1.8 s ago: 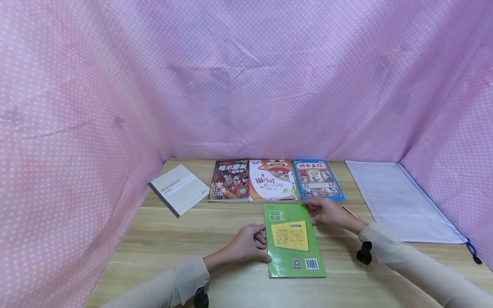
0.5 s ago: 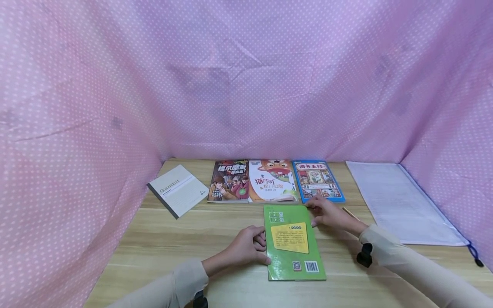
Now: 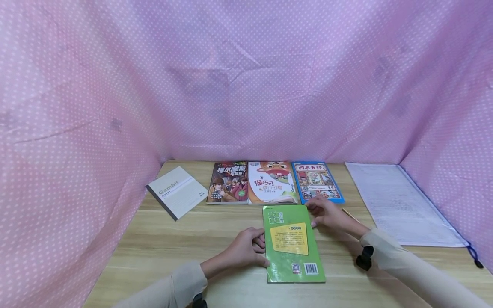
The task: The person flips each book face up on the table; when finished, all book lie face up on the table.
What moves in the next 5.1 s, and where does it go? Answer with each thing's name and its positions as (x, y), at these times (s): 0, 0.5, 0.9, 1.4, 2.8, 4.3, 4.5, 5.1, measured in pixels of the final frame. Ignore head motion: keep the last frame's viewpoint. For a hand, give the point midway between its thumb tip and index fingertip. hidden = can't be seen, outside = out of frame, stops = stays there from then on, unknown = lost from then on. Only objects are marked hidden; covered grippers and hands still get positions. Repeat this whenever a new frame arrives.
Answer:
green paperback book: (292, 242) (292, 241) (292, 239) (292, 237) (288, 233) (283, 233) (281, 233) (274, 234)
left hand: (268, 249) (267, 249) (266, 249) (266, 249) (268, 247) (272, 243) (275, 238) (273, 215)
right hand: (306, 217) (307, 214) (307, 210) (305, 205) (295, 196) (285, 193) (283, 193) (276, 190)

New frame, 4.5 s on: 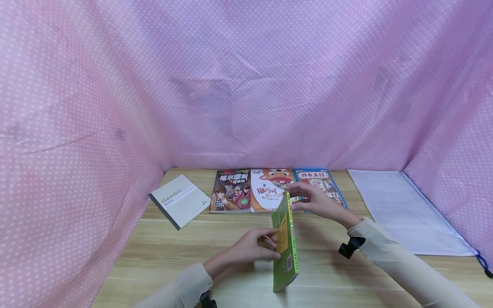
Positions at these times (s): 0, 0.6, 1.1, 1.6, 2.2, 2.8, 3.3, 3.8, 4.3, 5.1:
green paperback book: (285, 241) (278, 241) (275, 240) (272, 240) (261, 239) (257, 240) (252, 240) (250, 243) (252, 246) (260, 249)
left hand: (278, 246) (277, 222) (274, 220) (270, 219) (258, 219) (250, 221) (241, 223) (232, 229) (232, 235) (237, 241)
right hand: (286, 200) (279, 197) (274, 197) (271, 199) (261, 206) (260, 212) (259, 216) (260, 220) (264, 222) (273, 224)

